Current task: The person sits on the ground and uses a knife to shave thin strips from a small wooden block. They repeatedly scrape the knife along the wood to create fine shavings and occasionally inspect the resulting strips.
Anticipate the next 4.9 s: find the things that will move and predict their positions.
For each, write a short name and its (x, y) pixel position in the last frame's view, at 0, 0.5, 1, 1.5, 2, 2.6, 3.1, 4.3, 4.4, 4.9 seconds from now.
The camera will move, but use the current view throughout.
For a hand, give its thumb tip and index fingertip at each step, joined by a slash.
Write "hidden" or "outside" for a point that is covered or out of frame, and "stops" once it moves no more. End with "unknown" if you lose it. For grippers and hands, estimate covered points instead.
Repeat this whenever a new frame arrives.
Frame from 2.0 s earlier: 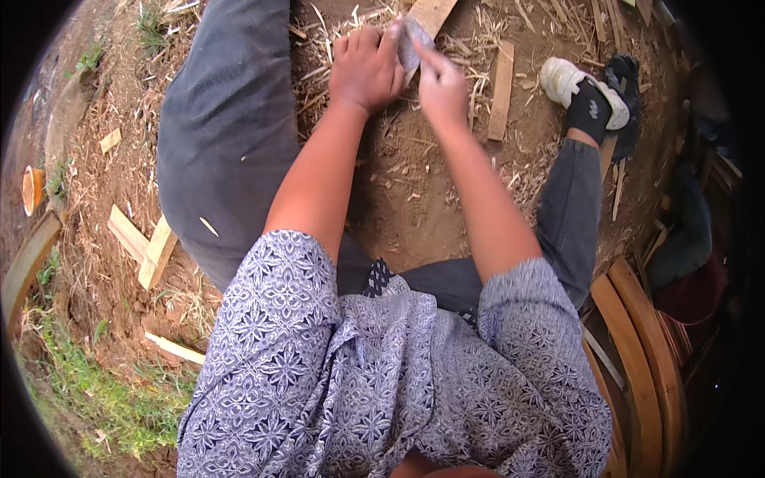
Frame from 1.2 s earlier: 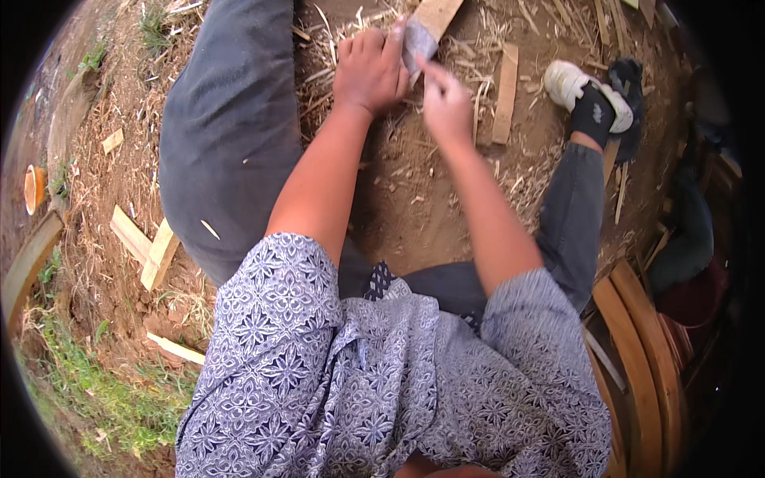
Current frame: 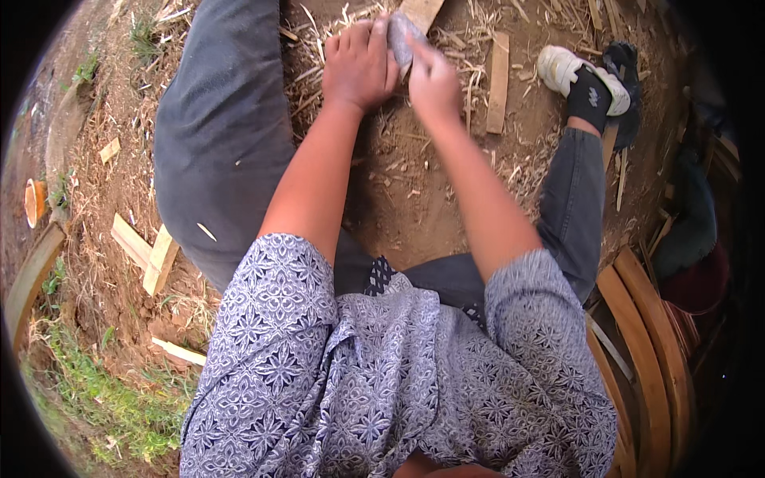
thin wooden stick: (409, 39) (402, 42) (404, 29) (393, 43) (409, 37) (401, 40) (409, 13) (409, 4) (406, 29) (411, 22)
right hand: (419, 57)/(408, 41) (416, 61)/(403, 46) (414, 48)/(403, 36) (404, 62)/(394, 46) (423, 58)/(408, 41) (414, 61)/(402, 45) (419, 37)/(409, 23) (429, 22)/(414, 7) (418, 43)/(403, 29) (425, 38)/(411, 26)

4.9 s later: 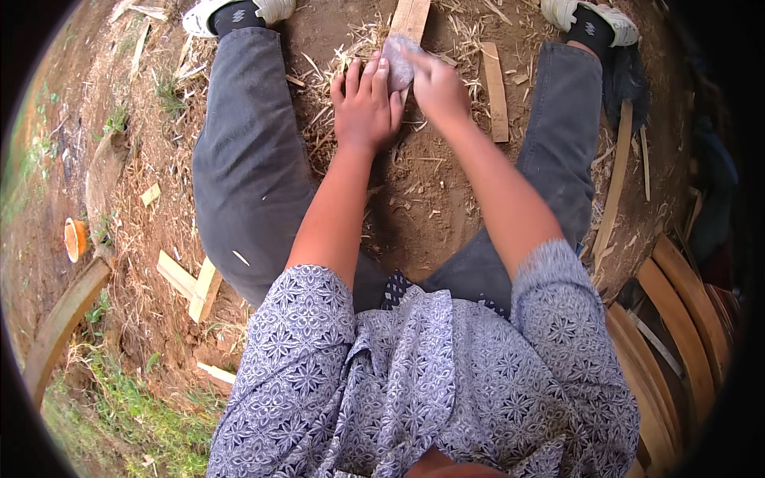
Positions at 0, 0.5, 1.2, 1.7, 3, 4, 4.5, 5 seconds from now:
thin wooden stick: (403, 51) (407, 60) (404, 74) (404, 61) (407, 65) (403, 64) (404, 72) (407, 53)
right hand: (419, 64)/(405, 55) (423, 76)/(407, 63) (412, 89)/(406, 79) (417, 74)/(407, 65) (430, 92)/(424, 85) (420, 87)/(419, 81) (413, 91)/(412, 91) (419, 69)/(417, 67)

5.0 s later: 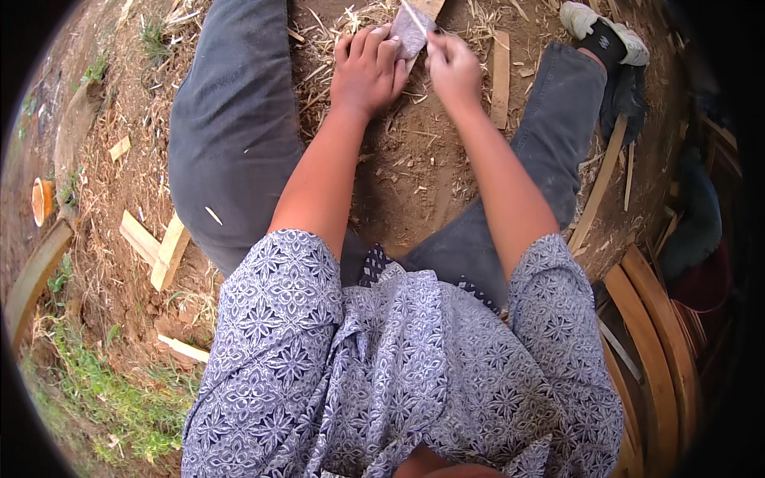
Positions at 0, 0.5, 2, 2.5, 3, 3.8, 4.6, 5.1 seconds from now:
thin wooden stick: (421, 26) (420, 40) (424, 22) (412, 44) (425, 15) (407, 54) (420, 19) (405, 48)
right hand: (430, 44)/(428, 41) (431, 62)/(425, 53) (436, 44)/(430, 31) (426, 76)/(419, 63) (434, 30)/(428, 20) (419, 80)/(413, 67) (433, 41)/(426, 32) (418, 72)/(413, 60)

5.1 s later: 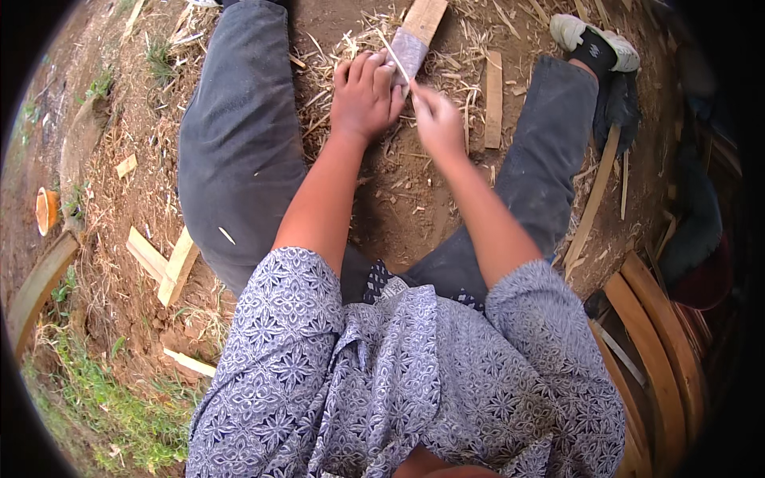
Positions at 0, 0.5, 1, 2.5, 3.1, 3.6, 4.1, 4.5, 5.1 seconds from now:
thin wooden stick: (403, 71) (423, 40) (408, 78) (501, 75) (416, 65) (412, 50) (426, 40) (416, 47) (430, 39)
right hand: (416, 94)/(411, 82) (432, 56)/(426, 45) (423, 105)/(415, 97) (509, 94)/(485, 63) (424, 103)/(422, 71) (426, 76)/(422, 63) (431, 59)/(428, 47) (427, 61)/(419, 45) (440, 69)/(432, 51)

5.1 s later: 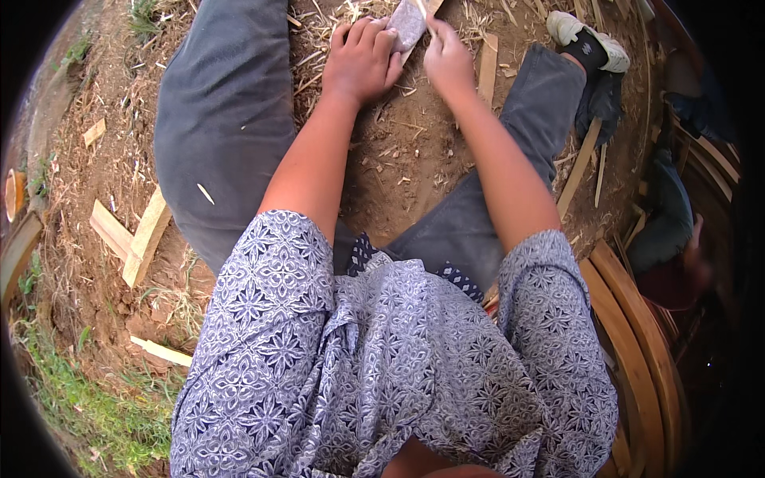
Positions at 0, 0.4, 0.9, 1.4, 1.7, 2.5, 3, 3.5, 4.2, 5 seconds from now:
thin wooden stick: (426, 14) (411, 26) (455, 74) (465, 169) (438, 127) (474, 151) (478, 153) (427, 181) (485, 244) (476, 235)
left hand: (395, 53)/(389, 33) (392, 53)/(386, 32) (394, 54)/(385, 31) (315, 38)/(380, 56) (343, 50)/(412, 55) (449, 106)/(481, 110) (492, 177)/(499, 140) (363, 164)/(394, 139) (475, 276)/(479, 248) (426, 233)/(446, 204)
right hand: (433, 43)/(426, 26) (423, 60)/(414, 42) (456, 84)/(447, 64) (466, 184)/(449, 173) (427, 165)/(424, 154) (449, 167)/(442, 152) (442, 185)/(426, 165) (489, 207)/(477, 192) (556, 232)/(535, 190) (503, 257)/(484, 233)

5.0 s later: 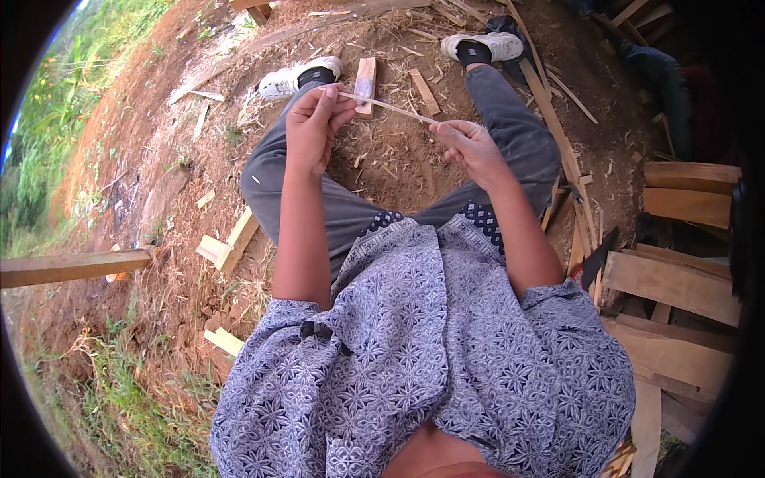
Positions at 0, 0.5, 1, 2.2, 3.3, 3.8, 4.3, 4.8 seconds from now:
thin wooden stick: (386, 106) (395, 101) (392, 105) (378, 109) (321, 85) (321, 83) (338, 82) (333, 85)
grey-purple piece of sandpaper: (363, 90) (363, 90) (363, 90) (363, 90) (363, 90) (368, 87) (387, 71) (361, 78)
left hand: (330, 90)/(342, 88) (323, 92)/(335, 92) (319, 94)/(329, 94) (368, 98)/(375, 104) (305, 76)/(303, 70) (325, 82)/(324, 77) (325, 81)/(326, 75) (324, 85)/(324, 82)
right hand: (439, 125)/(429, 130) (465, 106)/(457, 132) (462, 107)/(462, 153) (416, 141)/(422, 139) (379, 92)/(388, 102) (380, 86)/(389, 86) (389, 76)/(391, 77) (361, 90)/(360, 91)

